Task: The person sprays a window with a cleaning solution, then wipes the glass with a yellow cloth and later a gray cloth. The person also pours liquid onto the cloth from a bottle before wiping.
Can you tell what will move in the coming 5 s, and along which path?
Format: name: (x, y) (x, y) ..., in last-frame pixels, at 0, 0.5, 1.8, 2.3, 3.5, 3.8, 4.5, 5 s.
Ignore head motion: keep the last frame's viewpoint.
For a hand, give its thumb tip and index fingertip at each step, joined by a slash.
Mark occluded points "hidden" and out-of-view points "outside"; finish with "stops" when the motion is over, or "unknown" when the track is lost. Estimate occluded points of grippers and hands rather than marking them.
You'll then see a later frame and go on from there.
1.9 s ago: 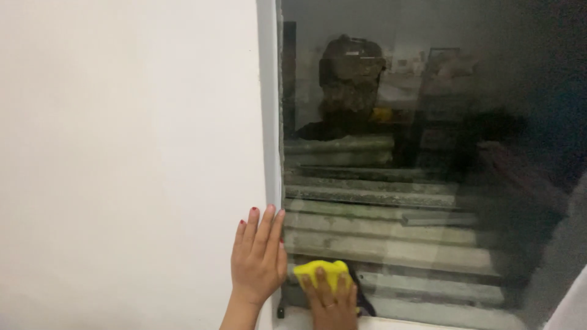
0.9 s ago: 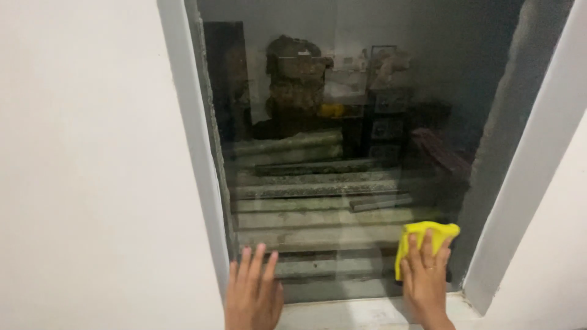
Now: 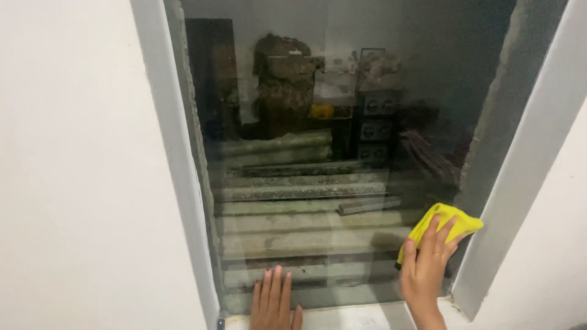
yellow and gray cleaning cloth: (438, 233) (409, 197) (361, 286) (347, 315) (334, 284) (336, 307) (329, 311) (350, 319)
left hand: (301, 307)/(290, 277) (302, 309)/(291, 277) (328, 293)/(317, 259) (320, 294)/(310, 267) (252, 259)/(253, 262) (267, 266)/(265, 265) (291, 276)/(278, 253) (296, 305)/(286, 300)
right hand: (411, 240)/(436, 216) (378, 218)/(391, 190) (396, 282)/(383, 260) (384, 308)/(380, 278) (414, 252)/(411, 248) (395, 254)/(396, 252) (351, 269)/(347, 264) (363, 271)/(361, 265)

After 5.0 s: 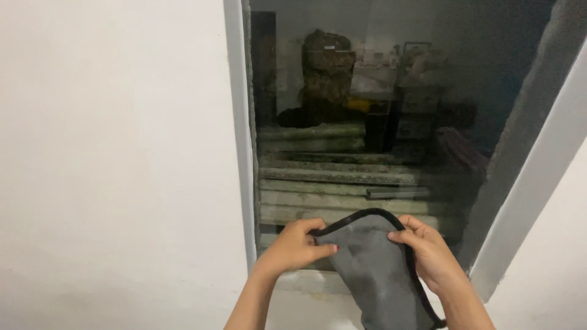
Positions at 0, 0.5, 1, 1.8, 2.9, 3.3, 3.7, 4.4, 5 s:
yellow and gray cleaning cloth: (378, 271) (368, 255) (361, 258) (377, 255) (388, 196) (382, 204) (384, 201) (477, 165) (514, 155)
left hand: (332, 251)/(323, 247) (343, 257)/(352, 243) (339, 249)/(345, 242) (353, 236)/(352, 217) (350, 183)/(356, 169) (339, 185)/(345, 175) (356, 192)/(351, 170) (322, 165)/(327, 138) (325, 167)/(327, 138)
right hand: (393, 235)/(392, 231) (385, 226)/(377, 222) (388, 260)/(380, 234) (398, 230)/(393, 232) (408, 196)/(402, 171) (425, 217)/(399, 202) (432, 213)/(402, 200) (475, 173)/(493, 147) (484, 160)/(510, 133)

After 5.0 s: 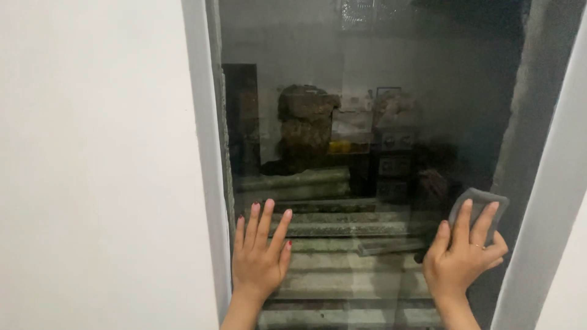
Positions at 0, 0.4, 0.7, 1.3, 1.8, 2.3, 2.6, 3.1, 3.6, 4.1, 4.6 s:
yellow and gray cleaning cloth: (474, 220) (449, 253) (435, 222) (418, 194) (470, 195) (461, 169) (375, 203) (426, 201) (478, 227) (488, 288) (483, 290)
left hand: (290, 240)/(288, 212) (289, 243)/(288, 213) (287, 242)/(287, 212) (287, 240)/(286, 211) (286, 241)/(286, 211) (286, 242)/(287, 214) (289, 242)/(289, 213) (290, 244)/(290, 213) (289, 246)/(289, 217) (289, 249)/(288, 219) (285, 273)/(278, 245)
right hand: (447, 224)/(466, 198) (425, 262)/(437, 241) (413, 231)/(428, 207) (393, 207)/(404, 179) (435, 205)/(462, 178) (441, 183)/(451, 155) (355, 224)/(357, 198) (398, 214)/(411, 189) (453, 236)/(475, 211) (462, 300)/(482, 279) (460, 305)/(477, 280)

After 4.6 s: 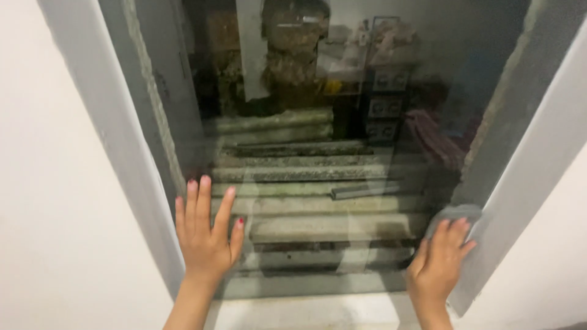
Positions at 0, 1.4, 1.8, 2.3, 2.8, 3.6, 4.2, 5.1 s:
yellow and gray cleaning cloth: (449, 231) (387, 231) (432, 240) (425, 257) (422, 263) (410, 199) (394, 188) (406, 273)
left hand: (241, 219)/(231, 190) (216, 277)/(190, 249) (212, 271)/(189, 249) stops
right hand: (425, 245)/(445, 222) (351, 249)/(374, 226) (403, 254)/(428, 233) (398, 270)/(421, 249) (390, 280)/(419, 257) (379, 222)/(398, 197) (364, 211)/(382, 181) (374, 290)/(400, 269)

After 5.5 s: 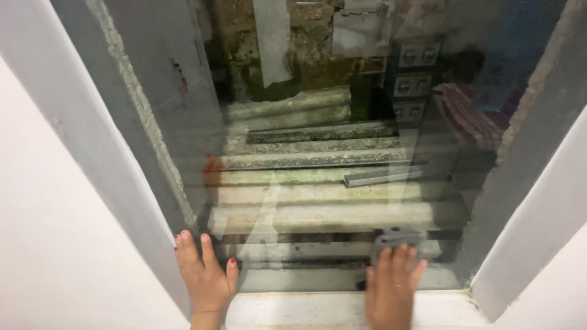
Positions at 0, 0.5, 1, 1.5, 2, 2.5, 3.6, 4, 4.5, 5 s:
yellow and gray cleaning cloth: (396, 252) (406, 245) (428, 234) (473, 237) (474, 245) (442, 259) (350, 265) (249, 250) (247, 232) (279, 240)
left hand: (233, 258)/(204, 236) (233, 259)/(205, 237) (231, 260)/(202, 236) (234, 259)/(205, 230) (232, 254)/(204, 233) (234, 256)/(208, 233) (196, 264)/(169, 242) (178, 260)/(168, 237) (176, 263)/(167, 239) (172, 263)/(163, 240)
right hand: (369, 274)/(387, 248) (372, 270)/(391, 244) (397, 255)/(422, 230) (433, 248)/(467, 226) (438, 260)/(470, 237) (411, 278)/(434, 254) (344, 274)/(357, 262) (234, 281)/(232, 252) (227, 252)/(232, 229) (260, 256)/(268, 234)

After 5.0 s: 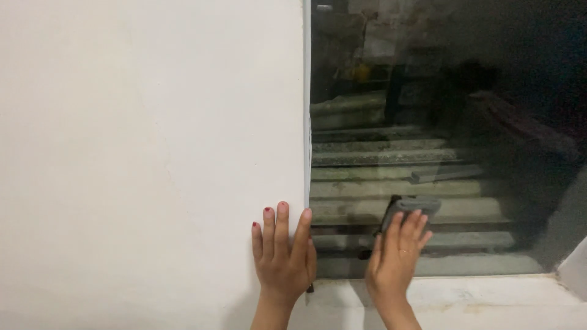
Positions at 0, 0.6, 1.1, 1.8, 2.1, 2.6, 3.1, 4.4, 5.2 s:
yellow and gray cleaning cloth: (408, 220) (423, 232) (452, 256) (583, 240) (510, 227) outside outside outside (586, 187)
left hand: (308, 237)/(307, 211) (310, 240)/(309, 213) (308, 236)/(307, 210) (372, 265)/(360, 236) (373, 258)/(357, 229) (385, 255)/(365, 225) (383, 247)/(369, 219) (387, 249)/(367, 219) (380, 244)/(368, 216)
right hand: (379, 238)/(400, 212) (394, 251)/(416, 225) (431, 277)/(447, 251) (545, 257)/(580, 236) (474, 254)/(496, 226) (570, 236)/outside outside (579, 213)/outside (558, 217)/(571, 186)

